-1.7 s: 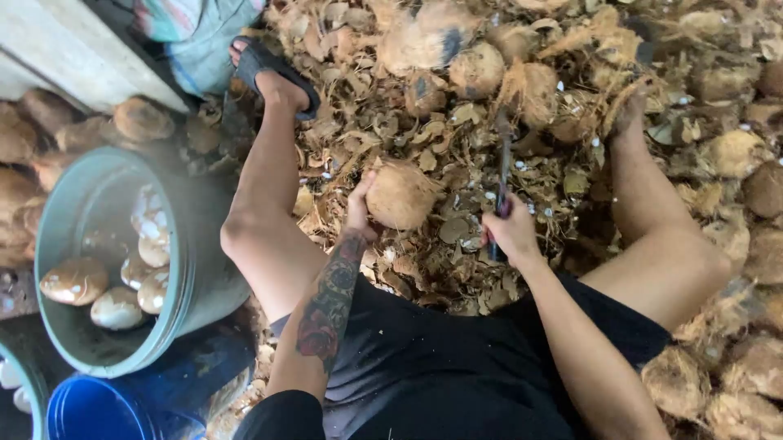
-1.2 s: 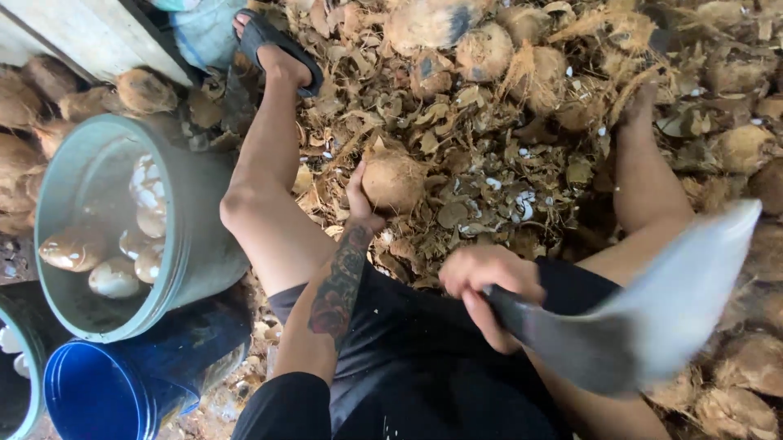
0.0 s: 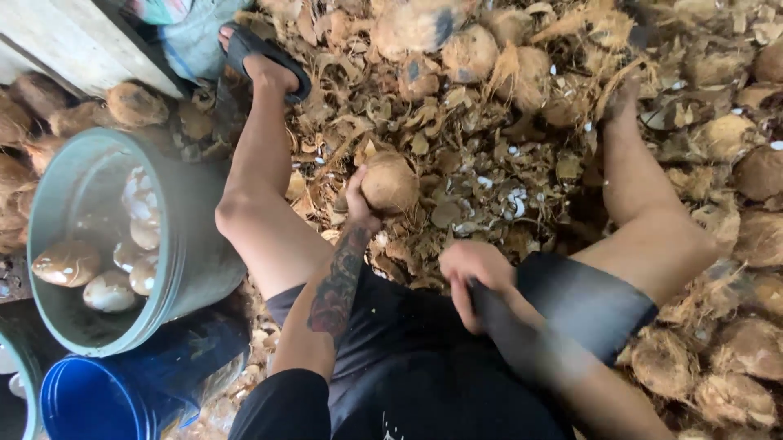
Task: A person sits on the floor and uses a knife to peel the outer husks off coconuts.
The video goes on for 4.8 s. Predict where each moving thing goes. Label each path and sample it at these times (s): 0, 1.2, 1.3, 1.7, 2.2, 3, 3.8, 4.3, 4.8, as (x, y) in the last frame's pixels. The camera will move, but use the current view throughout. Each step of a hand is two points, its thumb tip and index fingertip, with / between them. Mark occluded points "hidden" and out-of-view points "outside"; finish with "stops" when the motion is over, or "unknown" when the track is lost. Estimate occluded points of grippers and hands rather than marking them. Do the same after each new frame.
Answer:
large curved knife with dark handle: (538, 342) (518, 241) (549, 342) (491, 192) (429, 234) (440, 237) (576, 366) (574, 219) (461, 192)
left hand: (362, 164)/(385, 166) (364, 168)/(384, 161) (360, 169)/(385, 171) (371, 166)/(392, 168) (377, 167)/(394, 172) (380, 171)/(392, 160) (369, 170)/(387, 174) (372, 167)/(387, 170) (358, 165)/(383, 158)
right hand: (432, 279)/(440, 280) (451, 345)/(463, 346) (447, 314)/(453, 315) (469, 253)/(471, 258) (435, 282)/(449, 303) (429, 329)/(437, 324) (452, 280)/(453, 290) (472, 289)/(477, 296) (449, 276)/(453, 272)

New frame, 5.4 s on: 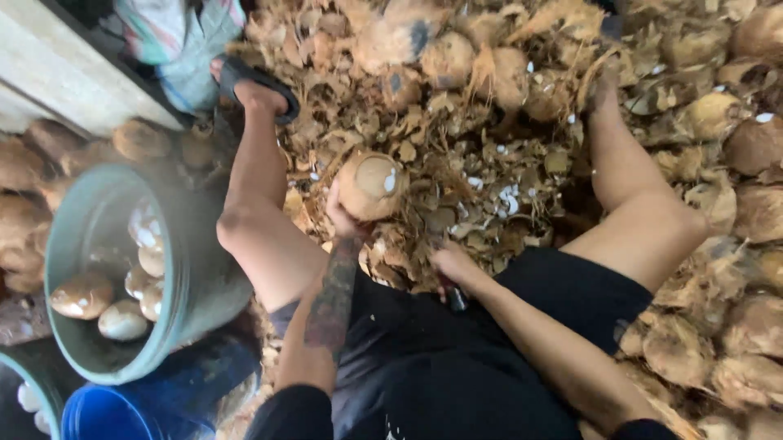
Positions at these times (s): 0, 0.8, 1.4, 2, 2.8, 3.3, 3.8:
round brown coconut: (372, 186) (382, 199) (377, 190) (373, 196) (389, 192) (386, 196) (376, 191)
large curved knife with dark handle: (436, 244) (440, 208) (451, 178) (466, 175) (447, 233) (563, 288) (482, 177)
left hand: (338, 168)/(366, 160) (347, 181)/(374, 173) (337, 166)/(367, 158) (338, 172)/(369, 166) (365, 171)/(386, 174) (364, 179)/(382, 179) (335, 182)/(381, 180)
right hand: (431, 270)/(428, 265) (449, 270)/(455, 271) (454, 256)/(454, 257) (448, 252)/(450, 264) (444, 249)/(448, 258) (445, 265)/(458, 275) (438, 269)/(443, 294)

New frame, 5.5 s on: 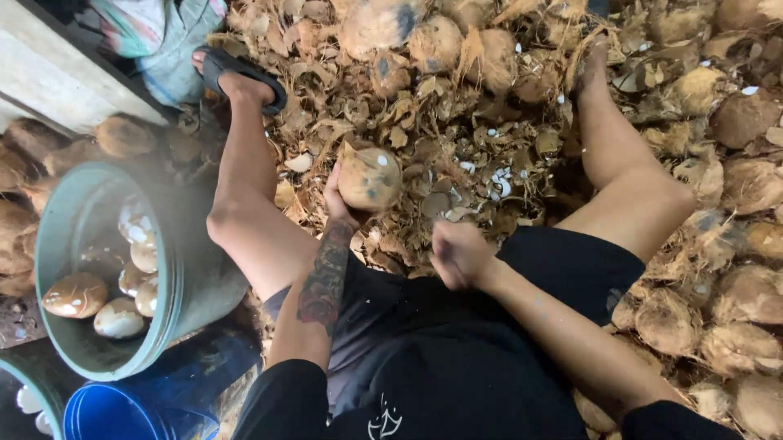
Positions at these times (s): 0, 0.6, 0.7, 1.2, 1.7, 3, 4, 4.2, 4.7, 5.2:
large curved knife with dark handle: (440, 226) (461, 165) (586, 208) (439, 182) (428, 206) (484, 228) (431, 227) (425, 184) (430, 192) (424, 223)
left hand: (341, 172)/(371, 168) (324, 168)/(349, 158) (324, 169)/(348, 159) (336, 171)/(362, 173) (333, 167)/(361, 161) (331, 165)/(360, 161) (342, 163)/(367, 155) (334, 164)/(360, 159) stops
right hand: (416, 235)/(420, 240) (419, 250)/(431, 243) (435, 260)/(450, 263) (430, 248)/(431, 250) (429, 260)/(435, 274) (428, 264)/(441, 274) (431, 257)/(436, 265) (430, 249)/(434, 252) (434, 253)/(439, 259) (421, 263)/(427, 267)

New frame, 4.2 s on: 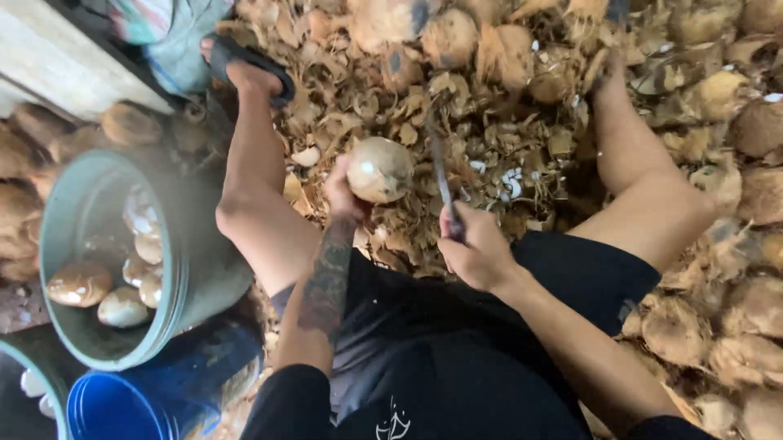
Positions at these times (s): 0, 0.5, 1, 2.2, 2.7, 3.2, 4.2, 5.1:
large curved knife with dark handle: (442, 177) (444, 185) (436, 217) (438, 219) (422, 207) (427, 235) (422, 215) (473, 155)
left hand: (346, 153)/(372, 149) (343, 156)/(372, 154) (342, 153)/(368, 150) (342, 158)/(372, 149) (358, 155)/(369, 151) (372, 172)/(379, 139) (339, 153)/(363, 146) (341, 156)/(361, 151)
right hand: (443, 244)/(448, 248) (446, 248)/(450, 255) (431, 258)/(437, 262) (435, 259)/(441, 273) (430, 255)/(438, 255) (406, 274)/(416, 280) (435, 249)/(436, 251) (443, 238)/(450, 243)

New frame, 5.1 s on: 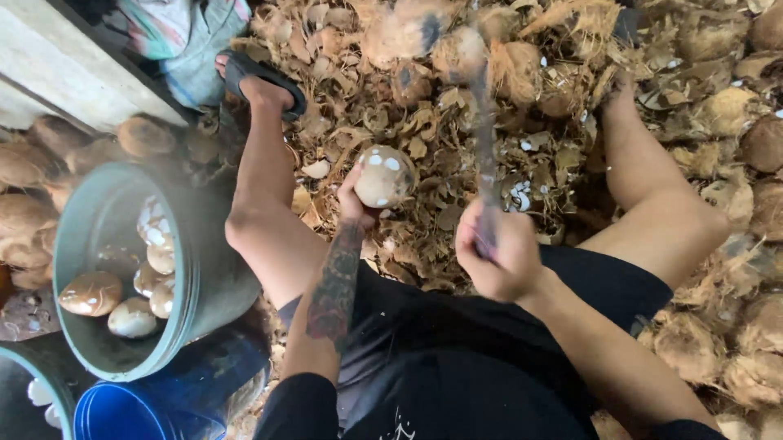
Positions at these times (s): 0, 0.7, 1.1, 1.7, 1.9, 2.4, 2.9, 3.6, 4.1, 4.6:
round brown coconut: (384, 177) (384, 191) (391, 188) (382, 187) (378, 181) (379, 195) (389, 196) (383, 180) (384, 188) (376, 182)
large curved knife with dark handle: (487, 165) (571, 195) (504, 168) (432, 218) (460, 182) (451, 220) (435, 224) (449, 232) (629, 216) (499, 164)
left hand: (351, 167)/(370, 162) (365, 164)/(382, 172) (355, 166)/(385, 161) (359, 166)/(383, 166) (342, 165)/(371, 161) (353, 165)/(378, 163) (372, 165)/(382, 173) (356, 167)/(377, 164) (362, 172)/(380, 175) (345, 165)/(368, 164)
right hand: (458, 248)/(466, 253) (458, 248)/(474, 260) (453, 253)/(469, 263) (447, 259)/(454, 262) (462, 248)/(472, 262) (452, 254)/(462, 267) (445, 263)/(458, 260) (438, 251)/(445, 241) (466, 265)/(483, 272) (470, 242)/(473, 237)

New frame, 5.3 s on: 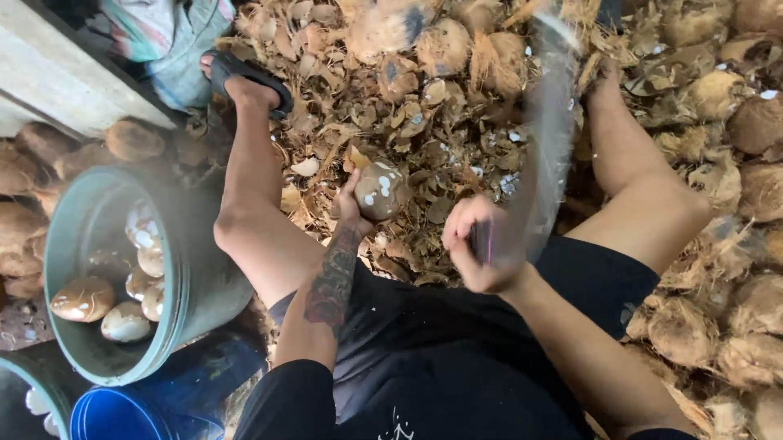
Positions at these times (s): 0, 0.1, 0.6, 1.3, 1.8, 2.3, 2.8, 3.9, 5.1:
round brown coconut: (380, 191) (381, 188) (378, 183) (382, 180) (381, 171) (388, 189) (393, 180) (376, 167) (397, 179)
large curved knife with dark handle: (538, 171) (523, 242) (466, 146) (511, 154) (410, 214) (425, 195) (439, 219) (431, 188) (489, 191)
left hand: (355, 169)/(378, 172) (354, 166)/(377, 169) (340, 159)/(369, 154) (356, 161)/(378, 165) (367, 156)/(383, 151) (355, 172)/(380, 170) (359, 160)/(387, 157) (337, 163)/(366, 146) (361, 162)/(392, 157)
right hand: (446, 236)/(457, 243) (438, 250)/(449, 256) (455, 235)/(454, 217) (450, 253)/(459, 265) (416, 272)/(428, 289) (428, 275)/(438, 275) (443, 262)/(451, 269) (404, 254)/(414, 251) (451, 265)/(466, 273)

